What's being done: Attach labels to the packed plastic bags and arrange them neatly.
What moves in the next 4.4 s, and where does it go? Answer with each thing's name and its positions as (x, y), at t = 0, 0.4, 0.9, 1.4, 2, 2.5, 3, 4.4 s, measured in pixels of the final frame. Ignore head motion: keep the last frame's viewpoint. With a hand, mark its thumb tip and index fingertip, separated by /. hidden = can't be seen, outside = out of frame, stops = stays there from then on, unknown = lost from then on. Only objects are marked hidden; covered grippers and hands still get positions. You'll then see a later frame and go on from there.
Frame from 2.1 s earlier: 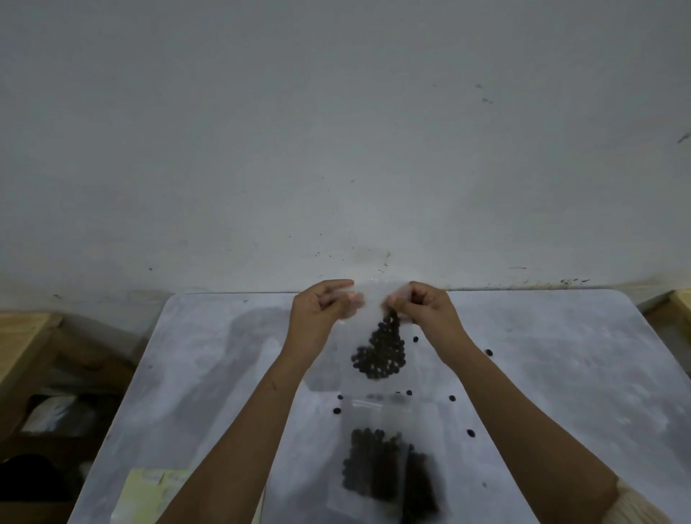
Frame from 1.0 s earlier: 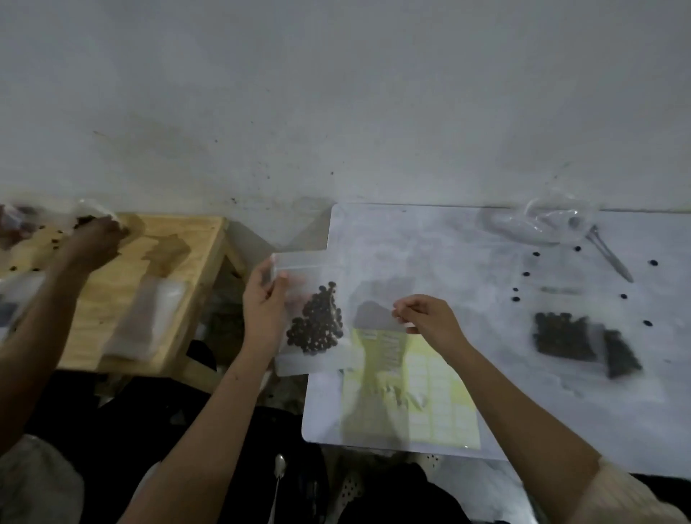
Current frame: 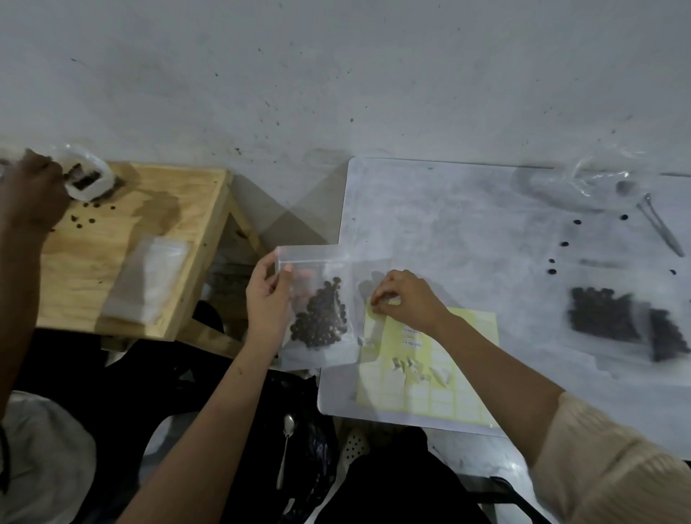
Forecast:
clear zip bag of coffee beans: (316, 307) (332, 288) (382, 268) (388, 266) (388, 265) (393, 263) (397, 249) (420, 190)
small white label: (378, 306) (379, 236) (378, 226) (379, 223) (373, 220) (375, 217) (396, 215) (420, 170)
left hand: (289, 266)/(286, 256) (305, 241)/(303, 230) (355, 217)/(351, 202) (360, 215)/(356, 199) (361, 211)/(357, 194) (360, 207)/(358, 188) (393, 203)/(375, 183) (510, 200)/(512, 195)
right hand: (372, 309)/(370, 305) (386, 238)/(382, 233) (388, 223)/(392, 220) (390, 217)/(395, 215) (379, 215)/(393, 213) (383, 211)/(419, 194) (404, 210)/(418, 197) (576, 196)/(578, 184)

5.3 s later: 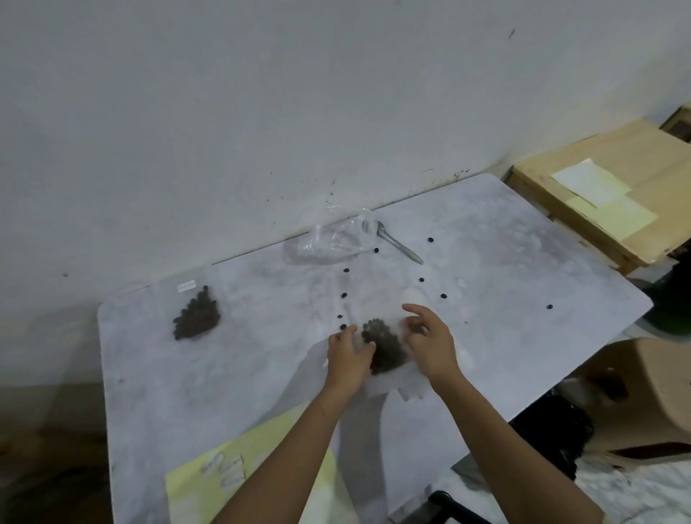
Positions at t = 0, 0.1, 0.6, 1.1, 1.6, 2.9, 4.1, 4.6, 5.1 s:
clear zip bag of coffee beans: (383, 346) (379, 346) (177, 423) outside outside (141, 475) (170, 397) (195, 314) (194, 311)
small white label: hidden hidden hidden hidden (188, 457) (115, 424) (157, 364) (179, 285) (183, 285)
left hand: (371, 340)/(355, 323) (360, 337)/(342, 319) (157, 410)/(110, 377) outside outside/(9, 493) (136, 450)/(98, 408) (145, 361)/(135, 348) (168, 291)/(149, 280) (168, 287)/(144, 280)
right hand: (415, 334)/(402, 308) (405, 330)/(391, 303) (214, 403)/(204, 371) (206, 473)/(196, 458) (189, 457)/(185, 462) (129, 414)/(130, 402) (164, 355)/(177, 315) (215, 292)/(217, 283) (214, 295)/(219, 279)

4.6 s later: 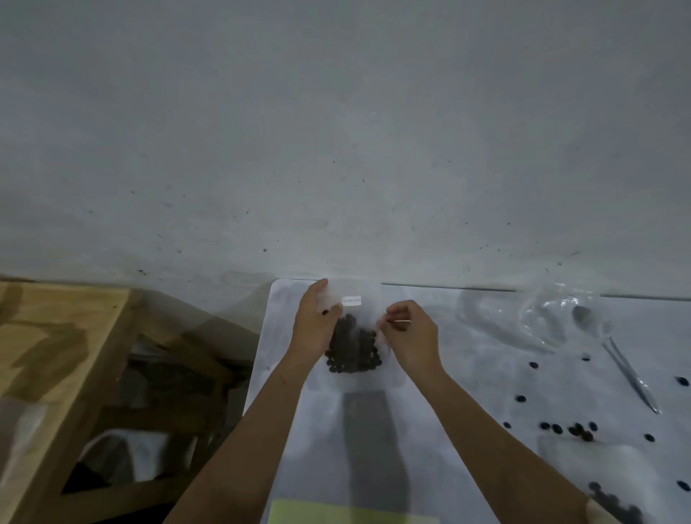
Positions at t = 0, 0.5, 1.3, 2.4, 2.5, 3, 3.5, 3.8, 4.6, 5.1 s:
clear zip bag of coffee beans: (610, 492) (610, 492) (579, 500) (240, 510) (230, 512) (233, 506) (238, 506) (242, 505) (291, 516) (295, 502)
small white label: hidden hidden hidden hidden hidden hidden outside (337, 507) (288, 462) (289, 451)
left hand: (339, 300)/(325, 279) (338, 292)/(319, 274) outside/(550, 478) (221, 519)/(204, 482) (213, 517)/(196, 483) (215, 513)/(200, 475) (222, 510)/(209, 471) (231, 502)/(215, 473) (283, 506)/(279, 459) (288, 491)/(283, 441)
right hand: (381, 324)/(387, 315) (377, 325)/(386, 306) outside outside outside/(331, 523) outside outside (345, 505)/(336, 514) (296, 460)/(302, 448) (296, 450)/(305, 444)

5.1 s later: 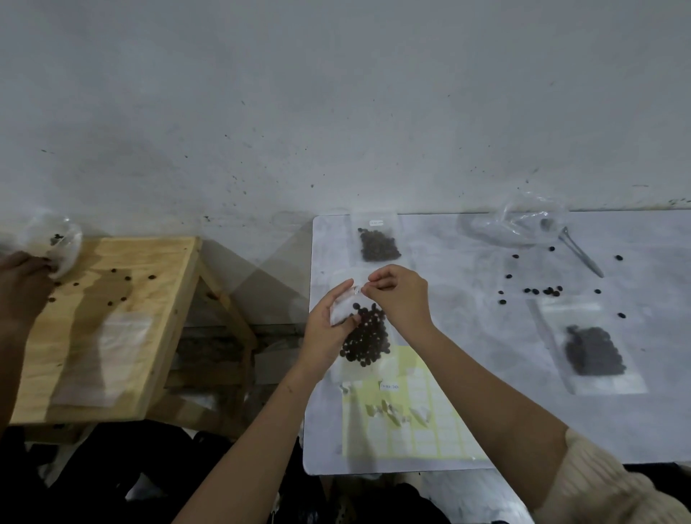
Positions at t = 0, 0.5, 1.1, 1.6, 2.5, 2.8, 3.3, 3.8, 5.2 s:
clear zip bag of coffee beans: (364, 326) (359, 319) (380, 287) (380, 245) (375, 239) stops
clear zip bag of coffee beans: (591, 346) (591, 346) (591, 346) (591, 346) (591, 346) (568, 342) (565, 336) (407, 301) (316, 342)
small white label: (358, 288) (353, 283) (379, 255) (377, 218) (372, 220) stops
left hand: (360, 315)/(355, 280) (356, 307)/(350, 275) (372, 253)/(369, 246) (369, 221)/(359, 214) (480, 249)/(471, 237) (554, 327)/(535, 302) (574, 329)/(561, 305) (413, 287)/(409, 270) (313, 337)/(305, 315)
right hand: (363, 287)/(369, 281) (353, 279)/(381, 256) (385, 254)/(402, 234) (395, 241)/(406, 231) (518, 262)/(524, 250) (597, 349)/(612, 336) (595, 349)/(614, 331) (447, 318)/(448, 302) (387, 377)/(393, 373)

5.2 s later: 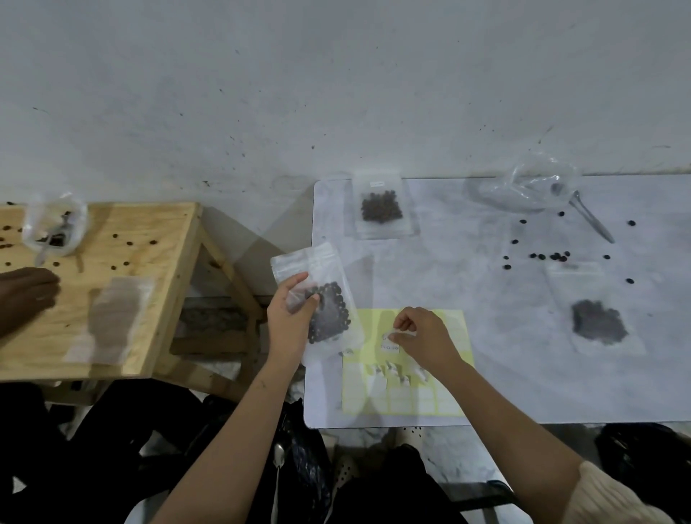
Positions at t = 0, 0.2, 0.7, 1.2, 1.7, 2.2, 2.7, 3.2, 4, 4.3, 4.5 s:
clear zip bag of coffee beans: (320, 303) (321, 302) (347, 304) (373, 292) (374, 292) (375, 280) (385, 253) (386, 209) (384, 198) stops
small white label: (402, 333) (397, 333) (388, 280) (370, 254) (368, 254) (365, 244) (384, 219) (383, 182) stops
left hand: (317, 296)/(308, 275) (318, 296)/(310, 275) (342, 301)/(342, 262) (366, 286)/(369, 245) (368, 285)/(371, 244) (371, 273)/(370, 235) (380, 215)/(376, 205) (371, 180)/(357, 168) (438, 194)/(436, 182) (542, 275)/(529, 258) (578, 311)/(558, 281)
right hand: (390, 337)/(396, 332) (390, 337)/(394, 333) (391, 283)/(397, 282) (375, 252)/(380, 254) (371, 251)/(377, 253) (367, 240)/(401, 223) (391, 215)/(407, 202) (405, 200)/(411, 184) (484, 209)/(491, 196) (584, 283)/(602, 274) (588, 320)/(623, 306)

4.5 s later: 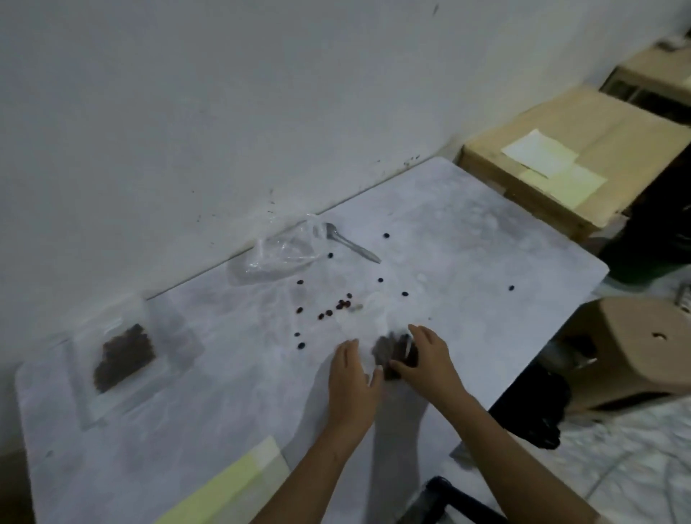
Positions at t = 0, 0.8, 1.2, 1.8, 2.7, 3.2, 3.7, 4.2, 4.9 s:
clear zip bag of coffee beans: (387, 346) (195, 418) outside outside outside outside outside outside (132, 354)
small white label: hidden hidden hidden outside outside outside outside (33, 502) (97, 322)
left hand: (376, 361)/(351, 335) (179, 425)/(163, 398) outside outside outside outside outside (7, 513)/outside (92, 359)/(57, 347)
right hand: (390, 360)/(410, 325) (201, 442)/(210, 382) outside outside outside outside outside/(86, 427) (54, 483)/(78, 420) (144, 330)/(146, 318)

